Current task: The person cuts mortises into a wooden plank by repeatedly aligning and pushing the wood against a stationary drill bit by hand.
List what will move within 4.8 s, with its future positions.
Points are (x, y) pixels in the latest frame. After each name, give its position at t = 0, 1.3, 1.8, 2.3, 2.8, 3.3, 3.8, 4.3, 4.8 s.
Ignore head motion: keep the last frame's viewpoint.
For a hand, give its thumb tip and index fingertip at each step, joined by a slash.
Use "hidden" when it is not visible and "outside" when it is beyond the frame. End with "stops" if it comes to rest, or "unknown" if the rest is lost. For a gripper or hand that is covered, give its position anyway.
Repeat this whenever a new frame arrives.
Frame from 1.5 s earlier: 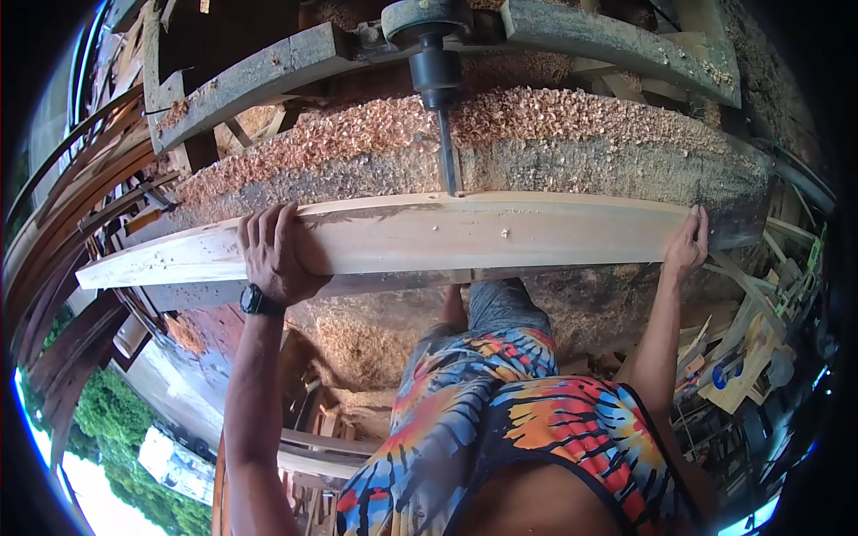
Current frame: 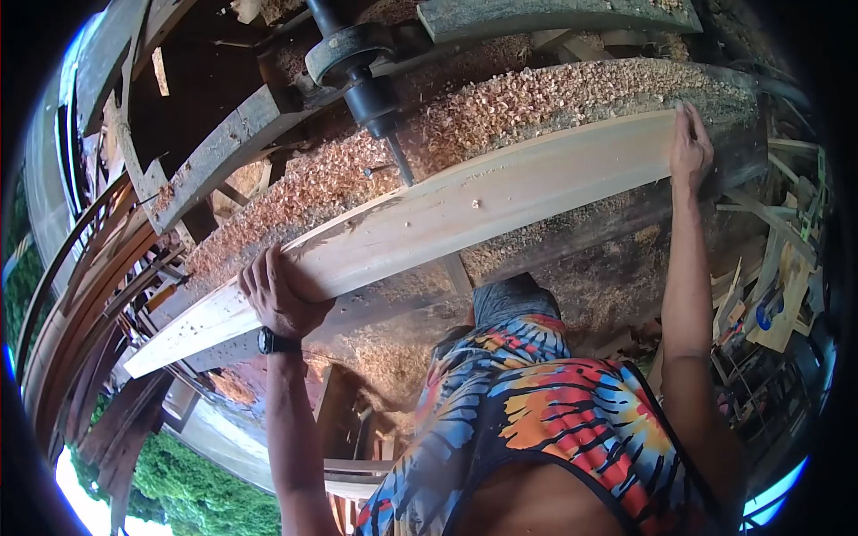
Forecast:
long pale wooden plank: (365, 245) (377, 277) (377, 273) (379, 268) (377, 263) (376, 255) (373, 240) (367, 221) (364, 230)
left hand: (322, 291)/(278, 241) (334, 306)/(297, 266) (332, 299)/(293, 260) (330, 297)/(292, 255) (329, 295)/(292, 253) (330, 292)/(288, 248) (327, 284)/(283, 239) (319, 267)/(269, 223) (328, 275)/(276, 230)
right hand: (679, 103)/(686, 100) (690, 157)/(691, 152) (692, 149)/(694, 145) (693, 143)/(696, 139) (693, 136)/(694, 133) (690, 123)/(693, 119) (686, 105)/(691, 101) (682, 88)/(686, 84) (683, 104)/(684, 100)

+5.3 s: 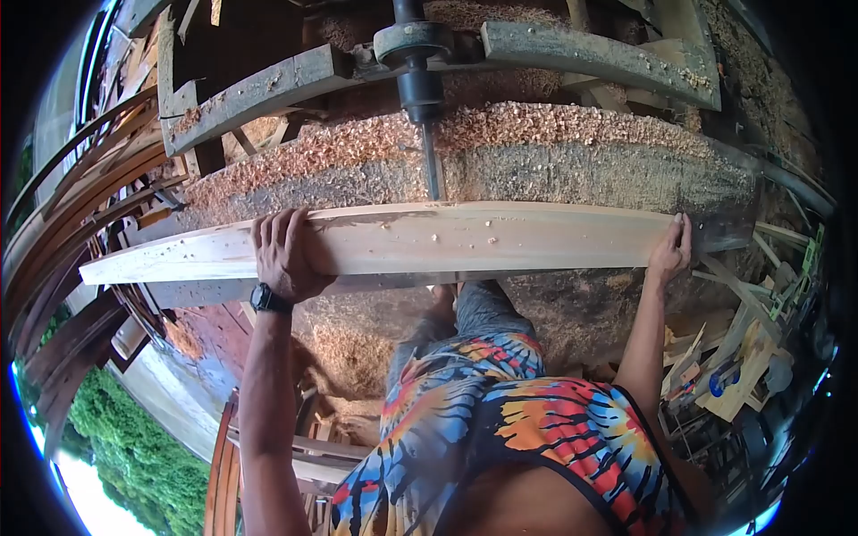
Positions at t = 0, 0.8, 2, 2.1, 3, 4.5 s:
long pale wooden plank: (375, 240) (372, 215) (380, 224) (381, 221) (373, 199) (372, 236)
left hand: (326, 261)/(306, 207) (323, 242)/(299, 183) (325, 251)/(307, 194) (326, 249)/(306, 191) (318, 234)/(296, 175) (320, 262)/(303, 204)
right hand: (679, 215)/(682, 213) (683, 179)/(687, 178) (685, 195)/(688, 193) (686, 190)/(688, 187) (683, 160)/(690, 159) (677, 207)/(683, 207)

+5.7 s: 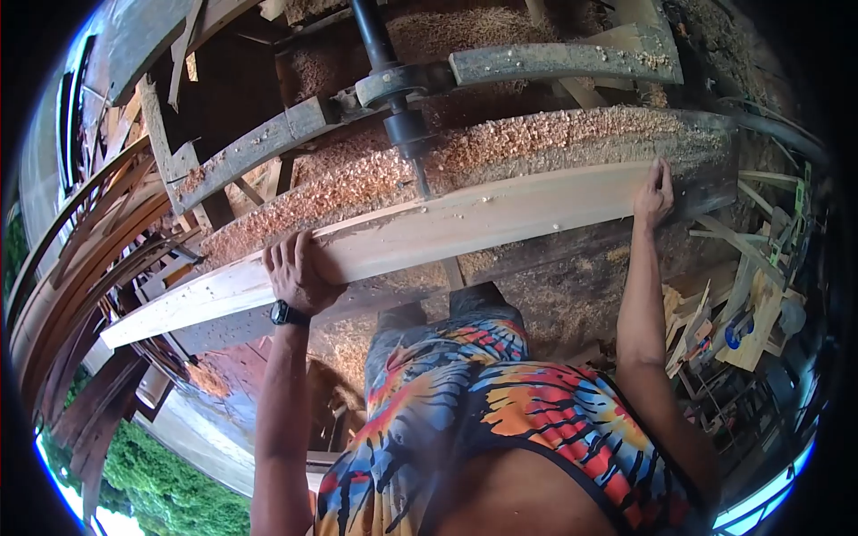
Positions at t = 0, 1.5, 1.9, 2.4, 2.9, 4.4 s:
long pale wooden plank: (378, 243) (371, 239) (366, 232) (347, 236) (357, 231) (362, 240)
left hand: (335, 277)/(311, 229) (324, 274)/(299, 225) (322, 265)/(294, 218) (286, 283)/(257, 232) (291, 274)/(265, 230) (295, 273)/(273, 229)
right hand: (656, 160)/(659, 155) (650, 151)/(657, 150) (650, 135)/(655, 131) (643, 122)/(662, 133) (649, 126)/(667, 135) (656, 129)/(670, 151)

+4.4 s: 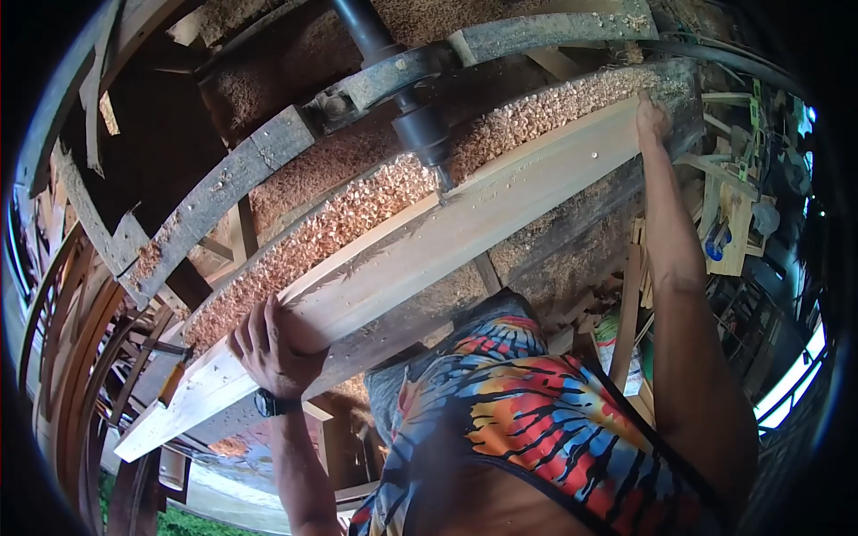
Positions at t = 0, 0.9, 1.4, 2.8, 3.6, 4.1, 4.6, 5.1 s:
long pale wooden plank: (378, 271) (364, 273) (373, 267) (366, 362) (316, 392) (310, 376) stops
left hand: (311, 333)/(272, 294) (305, 342)/(267, 302) (321, 334)/(282, 292) (268, 414)/(223, 395) (302, 388)/(268, 360) (302, 378)/(268, 349) (289, 381)/(262, 349) (287, 382)/(261, 349)
right hand: (637, 85)/(649, 103) (632, 87)/(645, 102) (635, 83)/(647, 99) (599, 208)/(586, 211) (537, 229)/(539, 232) (536, 202)/(535, 208) stops

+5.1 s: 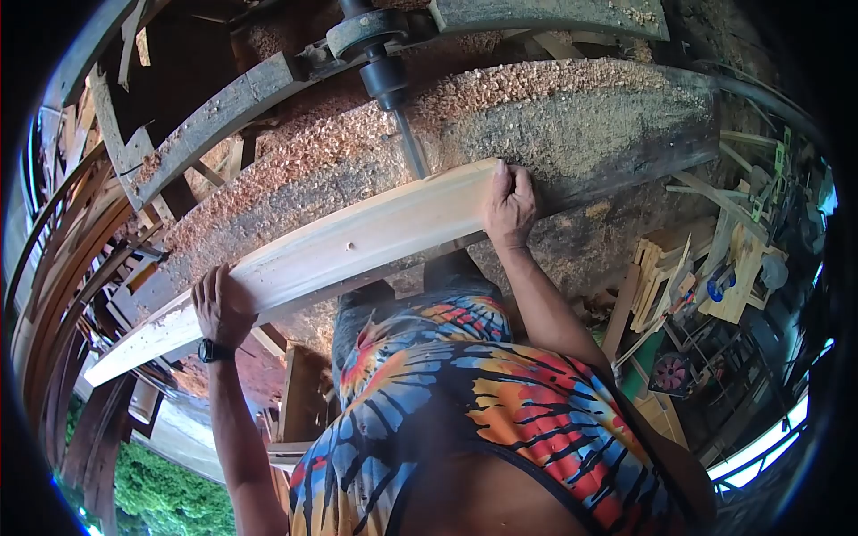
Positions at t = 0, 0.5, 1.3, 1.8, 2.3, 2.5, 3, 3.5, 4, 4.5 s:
long pale wooden plank: (251, 287) (246, 286) (244, 285) (240, 285) (242, 284) (243, 284) (244, 283) (240, 277) stops
left hand: (243, 302)/(225, 264) (239, 302)/(222, 264) (240, 306)/(222, 263) (238, 302)/(221, 261) (244, 302)/(219, 257) (252, 299)/(217, 255) (253, 294)/(211, 253) (252, 289)/(208, 244) (247, 288)/(206, 240) (275, 270)/(218, 225)
right hand: (497, 165)/(501, 171) (495, 163)/(498, 169) (494, 160)/(496, 164) (492, 161)/(493, 168) (488, 153)/(491, 159) (486, 147)/(489, 159) (486, 128)/(494, 152) (483, 117)/(491, 139) (481, 110)/(487, 103) (476, 106)/(478, 99)

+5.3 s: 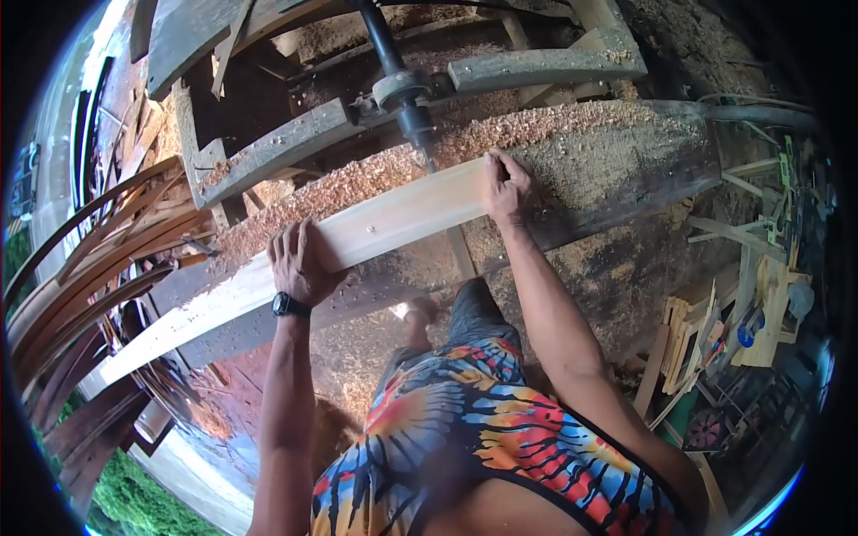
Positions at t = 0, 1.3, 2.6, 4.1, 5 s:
long pale wooden plank: (279, 272) (279, 295) (274, 270) (263, 269) (250, 253)
left hand: (341, 269)/(310, 219) (328, 300)/(308, 259) (305, 294)/(292, 247) (305, 289)/(289, 237) (303, 272)/(284, 216)
right hand: (489, 156)/(494, 151) (485, 228)/(487, 218) (467, 209)/(469, 200) (467, 202)/(467, 190) (462, 183)/(464, 173)

